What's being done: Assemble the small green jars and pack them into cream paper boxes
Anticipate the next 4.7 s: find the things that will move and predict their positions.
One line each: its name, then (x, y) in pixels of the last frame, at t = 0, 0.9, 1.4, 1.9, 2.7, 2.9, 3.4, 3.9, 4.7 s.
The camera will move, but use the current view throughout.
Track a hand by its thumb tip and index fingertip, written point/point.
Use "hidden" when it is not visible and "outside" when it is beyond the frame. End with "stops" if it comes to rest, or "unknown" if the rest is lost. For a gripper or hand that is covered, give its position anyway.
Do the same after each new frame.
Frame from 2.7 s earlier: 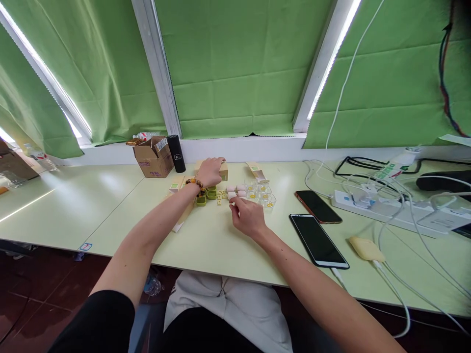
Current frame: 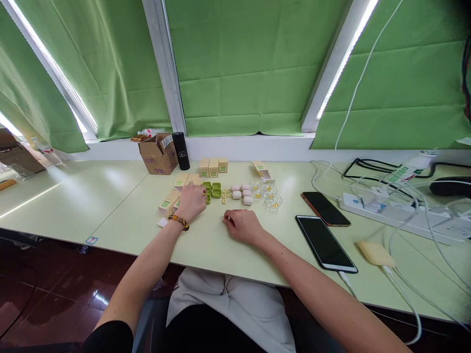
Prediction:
small green jar base: (208, 196) (227, 198) (231, 200) (227, 196) (229, 198) (227, 198) (210, 187) (212, 189) (217, 191)
left hand: (204, 196)/(206, 196) (216, 204)/(218, 211) (222, 205)/(227, 196) (227, 202)/(223, 190) (228, 199)/(228, 193) (226, 201)/(230, 190) (206, 186)/(212, 179) (208, 187)/(214, 182) (215, 193)/(219, 183)
right hand: (227, 219)/(227, 221) (235, 207)/(233, 193) (230, 204)/(230, 200) (227, 206)/(230, 203) (226, 205)/(230, 194) (226, 206)/(229, 192) (227, 214)/(223, 208) (228, 214)/(223, 211) (235, 199)/(235, 197)

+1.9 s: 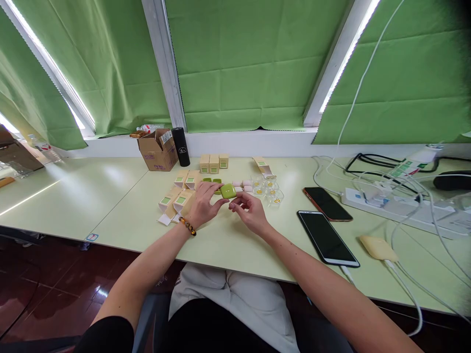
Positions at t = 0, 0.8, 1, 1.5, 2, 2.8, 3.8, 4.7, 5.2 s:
small green jar base: (228, 191) (229, 194) (228, 194) (211, 183) (213, 185) (218, 187) (228, 197) stops
left hand: (227, 198)/(224, 186) (229, 195)/(228, 189) (227, 196)/(230, 186) (207, 182)/(212, 175) (208, 183)/(214, 178) (216, 189)/(219, 179) (230, 206)/(229, 191) (231, 208)/(230, 192) (231, 210)/(230, 194)
right hand: (228, 202)/(231, 199) (227, 201)/(231, 190) (227, 202)/(230, 188) (228, 210)/(224, 205) (229, 210)/(224, 207) (236, 195)/(235, 193) (235, 200)/(233, 196) (235, 197)/(230, 198) (235, 199)/(232, 202)

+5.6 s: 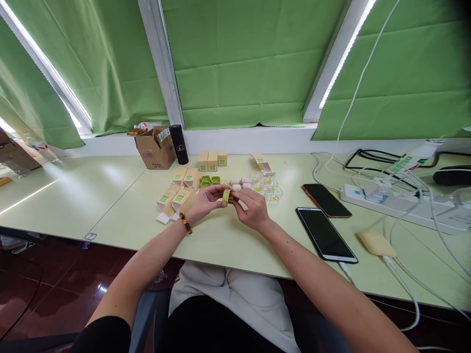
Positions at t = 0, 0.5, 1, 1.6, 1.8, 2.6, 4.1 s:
left hand: (228, 206)/(229, 189) (231, 207)/(229, 190) (232, 209)/(230, 191) (232, 203)/(227, 188) (230, 200)/(224, 186) (225, 193)/(222, 197) (227, 198)/(228, 186)
right hand: (232, 199)/(228, 196) (233, 197)/(229, 198) (234, 198)/(230, 200) (231, 203)/(229, 189) (231, 200)/(230, 189) (231, 199)/(230, 191) (231, 199)/(229, 186)

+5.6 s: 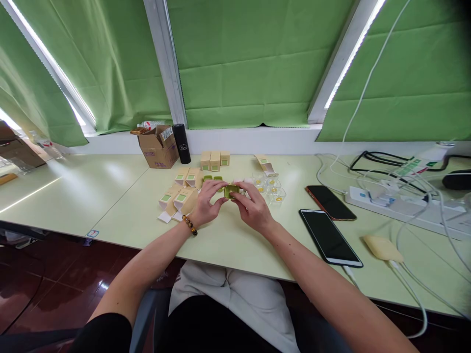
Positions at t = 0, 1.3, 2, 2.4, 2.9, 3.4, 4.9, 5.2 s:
small green jar base: (231, 191) (228, 196) (230, 193) (226, 186) (218, 181) (219, 182) (225, 186) (226, 185)
small yellow ring handle: (230, 191) (228, 195) (227, 192) (220, 185) hidden hidden (217, 185) (218, 185)
pale pink rounded insert: hidden hidden hidden hidden (249, 193) (247, 192) (239, 188) (241, 185)
left hand: (227, 197)/(229, 185) (224, 187)/(219, 200) (232, 200)/(229, 186) (225, 191)/(223, 181) (215, 183)/(215, 174) (216, 184)/(217, 175) (224, 191)/(223, 179) (225, 192)/(223, 178)
right hand: (236, 198)/(228, 195) (228, 202)/(228, 189) (228, 201)/(233, 188) (239, 197)/(236, 187) (255, 197)/(250, 190) (252, 196)/(248, 189) (243, 191)/(242, 182) (246, 184)/(244, 182)

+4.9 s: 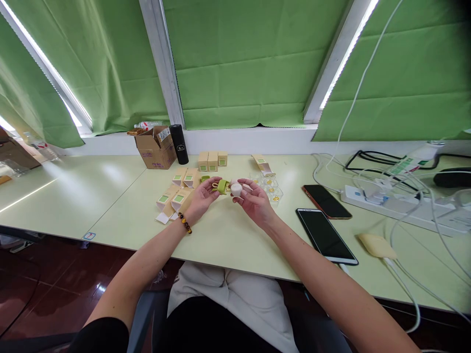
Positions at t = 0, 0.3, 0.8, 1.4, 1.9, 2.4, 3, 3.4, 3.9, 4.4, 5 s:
small green jar base: (223, 186) (223, 186) (225, 188) (227, 191) (226, 191) (226, 191) (224, 192) (223, 192) (223, 193) (223, 191) (231, 193)
pale pink rounded insert: (236, 188) (239, 186) (235, 188) (233, 191) (233, 192) (230, 195) (229, 196) (228, 196) (226, 196) (226, 194) (234, 187)
left hand: (221, 192)/(220, 179) (222, 192)/(221, 178) (224, 194)/(224, 181) (227, 197)/(226, 184) (232, 202)/(228, 183) (227, 196)/(230, 196) (229, 198)/(235, 190) (231, 195)/(231, 188) (231, 197)/(233, 188) (229, 195)/(233, 192) (226, 197)/(226, 181)
right hand: (240, 191)/(240, 182) (243, 184)/(242, 182) (236, 190)/(236, 184) (234, 192)/(233, 189) (231, 193)/(237, 188) (228, 199)/(232, 190) (232, 198)/(225, 190) (230, 200)/(224, 190) (229, 200)/(223, 187) (228, 200)/(224, 185) (231, 195)/(232, 184)

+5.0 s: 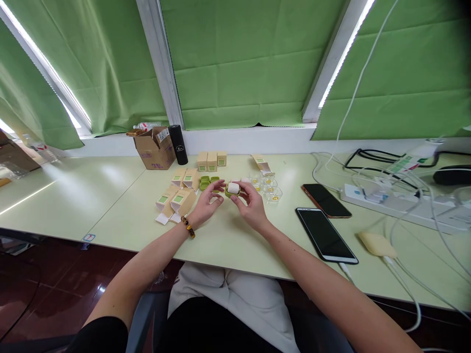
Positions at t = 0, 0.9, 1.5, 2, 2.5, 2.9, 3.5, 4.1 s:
small green jar base: (230, 193) (219, 189) (213, 183) (209, 184) (210, 184) (208, 182) (212, 181) (222, 189)
pale pink rounded insert: (233, 187) hidden hidden hidden hidden hidden hidden (225, 194)
clear plastic jar cover: hidden hidden (250, 205) (229, 201) (239, 197) (231, 193) (229, 191) (227, 199)
left hand: (225, 197)/(225, 181) (223, 196)/(220, 183) (218, 186)/(213, 180) (211, 182)/(211, 182) (211, 181)/(212, 182) (209, 182)/(208, 178) (208, 181)/(214, 178) (219, 189)/(226, 183)
right hand: (231, 195)/(232, 184) (234, 193)/(233, 189) (254, 201)/(255, 203) (232, 193)/(234, 200) (237, 197)/(236, 197) (229, 199)/(231, 196) (228, 197)/(235, 185) (220, 201)/(228, 192)

